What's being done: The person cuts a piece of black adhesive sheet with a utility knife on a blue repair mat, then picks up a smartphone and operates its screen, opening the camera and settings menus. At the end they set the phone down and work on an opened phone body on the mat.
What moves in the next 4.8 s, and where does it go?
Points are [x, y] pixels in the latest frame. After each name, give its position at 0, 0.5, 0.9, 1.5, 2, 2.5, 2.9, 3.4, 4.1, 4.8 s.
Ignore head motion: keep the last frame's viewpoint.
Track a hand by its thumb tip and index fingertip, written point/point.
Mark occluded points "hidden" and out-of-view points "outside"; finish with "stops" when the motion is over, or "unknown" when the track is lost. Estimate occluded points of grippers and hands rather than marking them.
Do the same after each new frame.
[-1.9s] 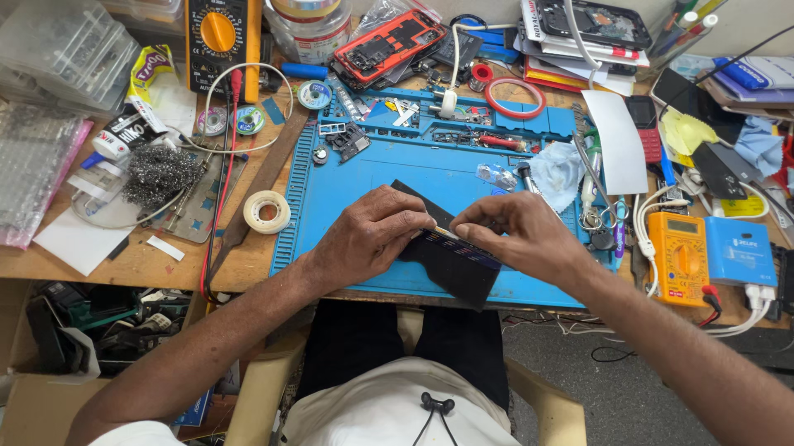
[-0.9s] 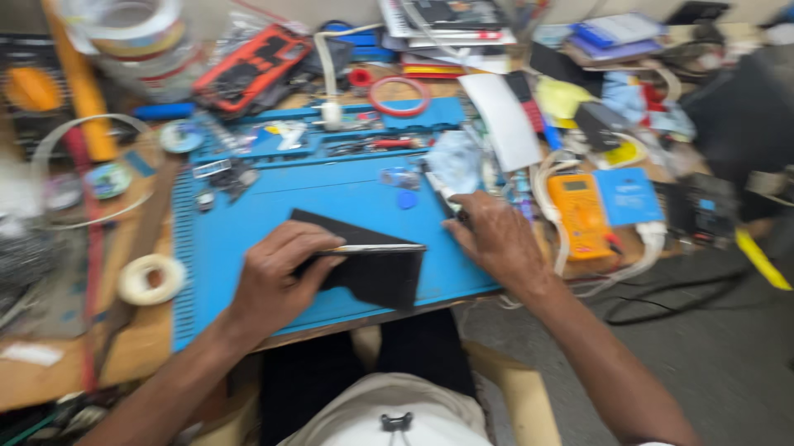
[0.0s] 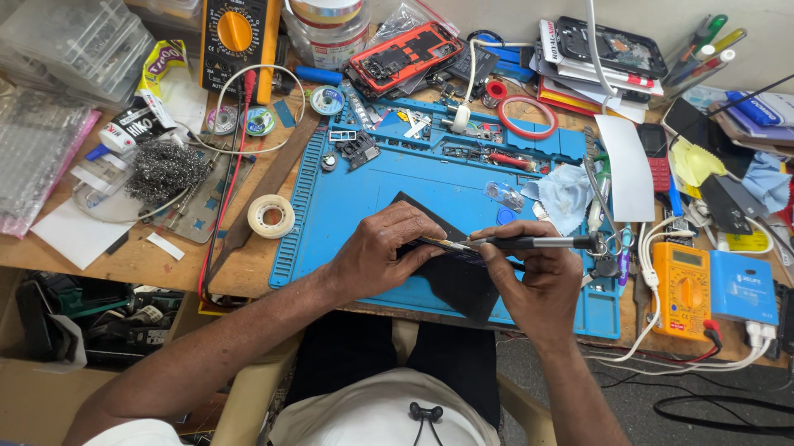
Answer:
black and silver craft knife: [526, 243] [520, 246] [523, 245] [521, 249] [521, 247] [522, 250] [520, 251] [519, 253] [512, 254] [527, 249]
right hand: [485, 248]/[499, 229] [479, 252]/[490, 236] [481, 251]/[491, 235] [478, 253]/[491, 236] [474, 252]/[485, 235] [472, 254]/[483, 239] [471, 255]/[482, 240] [471, 256]/[481, 242] [466, 256]/[476, 241] [480, 251]/[492, 237]

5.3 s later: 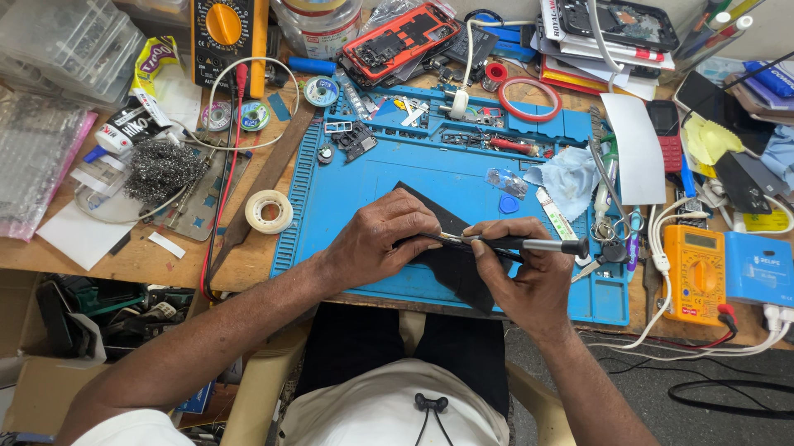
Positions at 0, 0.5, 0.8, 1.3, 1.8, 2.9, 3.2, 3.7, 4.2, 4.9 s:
black and silver craft knife: [521, 243] [522, 242] [519, 247] [523, 242] [530, 256] [520, 250] [521, 246] [538, 244] [516, 252] [535, 248]

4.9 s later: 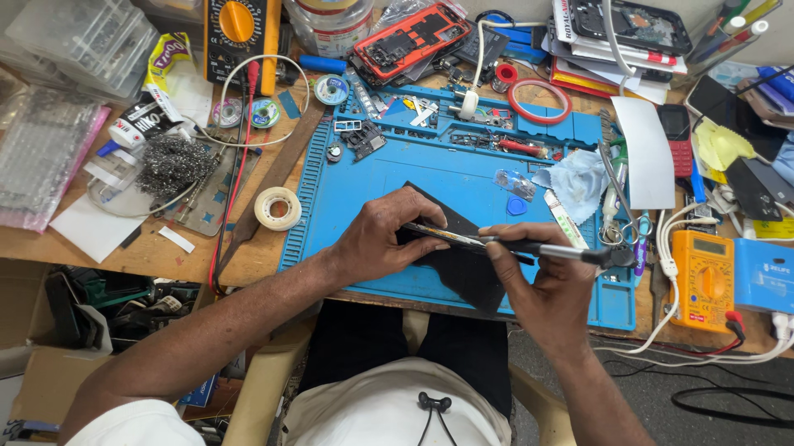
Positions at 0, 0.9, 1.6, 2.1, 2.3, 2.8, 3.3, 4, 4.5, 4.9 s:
black and silver craft knife: [542, 250] [529, 246] [528, 248] [577, 233] [586, 202] [539, 213] stops
right hand: [494, 249]/[506, 235] [486, 249]/[498, 234] [486, 247]/[497, 234] [531, 227]/[547, 214] [554, 218]/[572, 186] [485, 258]/[485, 235] [467, 245]/[470, 236] [471, 243]/[469, 231] [478, 259]/[466, 238] [475, 260]/[464, 240]

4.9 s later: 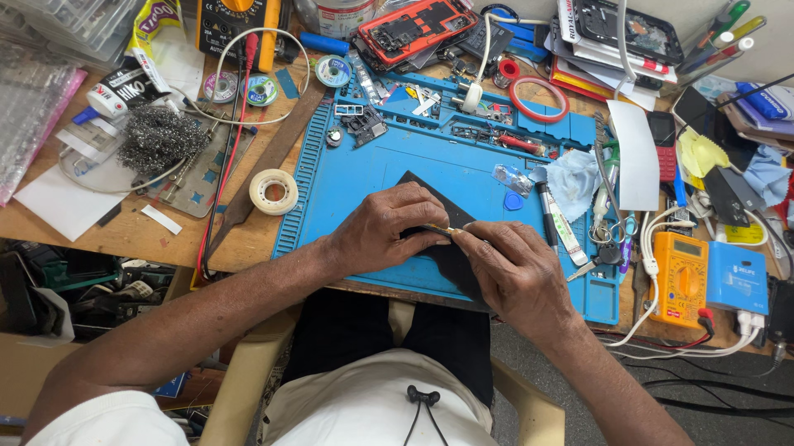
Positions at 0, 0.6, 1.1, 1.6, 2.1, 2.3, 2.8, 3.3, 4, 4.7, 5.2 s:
right hand: [468, 253]/[459, 233] [463, 235]/[462, 232] [458, 237]/[463, 235] [462, 238]/[466, 234] [463, 235]/[457, 228] [457, 234]/[459, 231] [464, 234]/[458, 229] [467, 235]/[459, 228] [460, 227]/[462, 223] [456, 227]/[456, 221] [467, 240]/[458, 221]

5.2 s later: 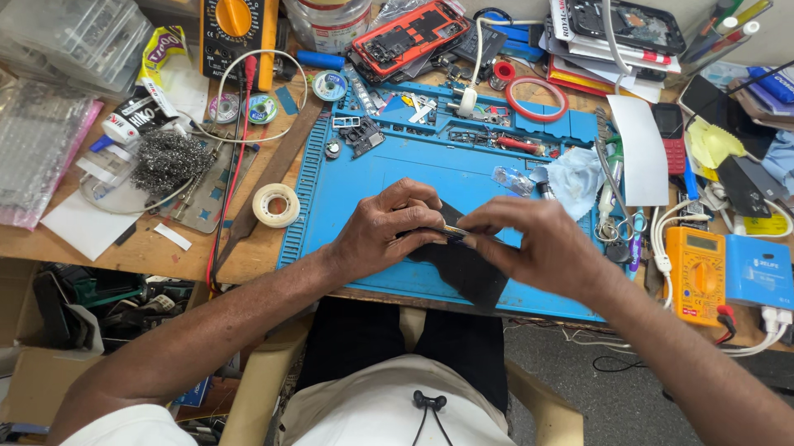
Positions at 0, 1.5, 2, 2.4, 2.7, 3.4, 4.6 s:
black smartphone: [464, 239] [466, 243] [459, 233] [459, 228] [465, 204] [463, 140] [462, 140]
left hand: [441, 244]/[440, 227] [438, 245]/[436, 229] [444, 240]/[435, 209] [435, 223]/[432, 201] [377, 143]/[403, 128] [421, 96]/[496, 109] [417, 106]/[473, 112]
right hand: [472, 244]/[461, 225] [470, 232]/[454, 224] [465, 248]/[447, 226] [483, 238]/[469, 209] [499, 205]/[490, 191] [523, 173]/[530, 145] [435, 217]/[443, 161]

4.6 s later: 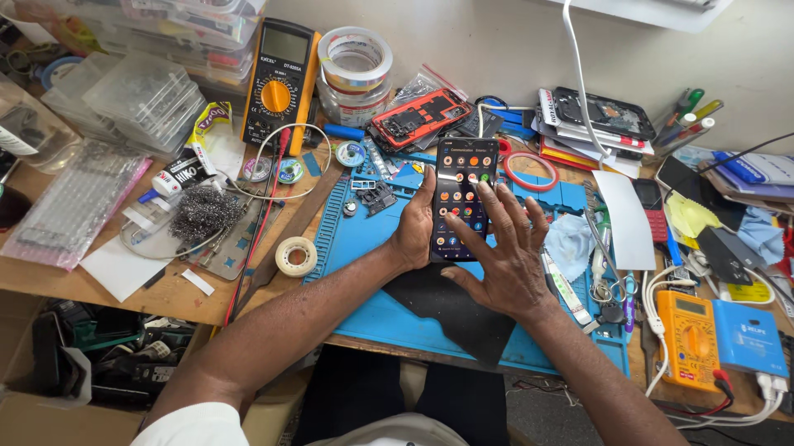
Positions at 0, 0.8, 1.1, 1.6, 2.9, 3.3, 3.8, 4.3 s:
black smartphone: [464, 199] [459, 197] [459, 200] [459, 201] [460, 194] [459, 192] [467, 154] [458, 182]
left hand: [424, 168]/[474, 176] [425, 158]/[489, 172] [427, 160]/[490, 178] [430, 161]/[491, 178] [426, 158]/[486, 173] [426, 156]/[486, 167] [433, 117]/[493, 131] [429, 141]/[488, 157]
right hand: [439, 270]/[448, 219] [170, 443]/[132, 435] unknown

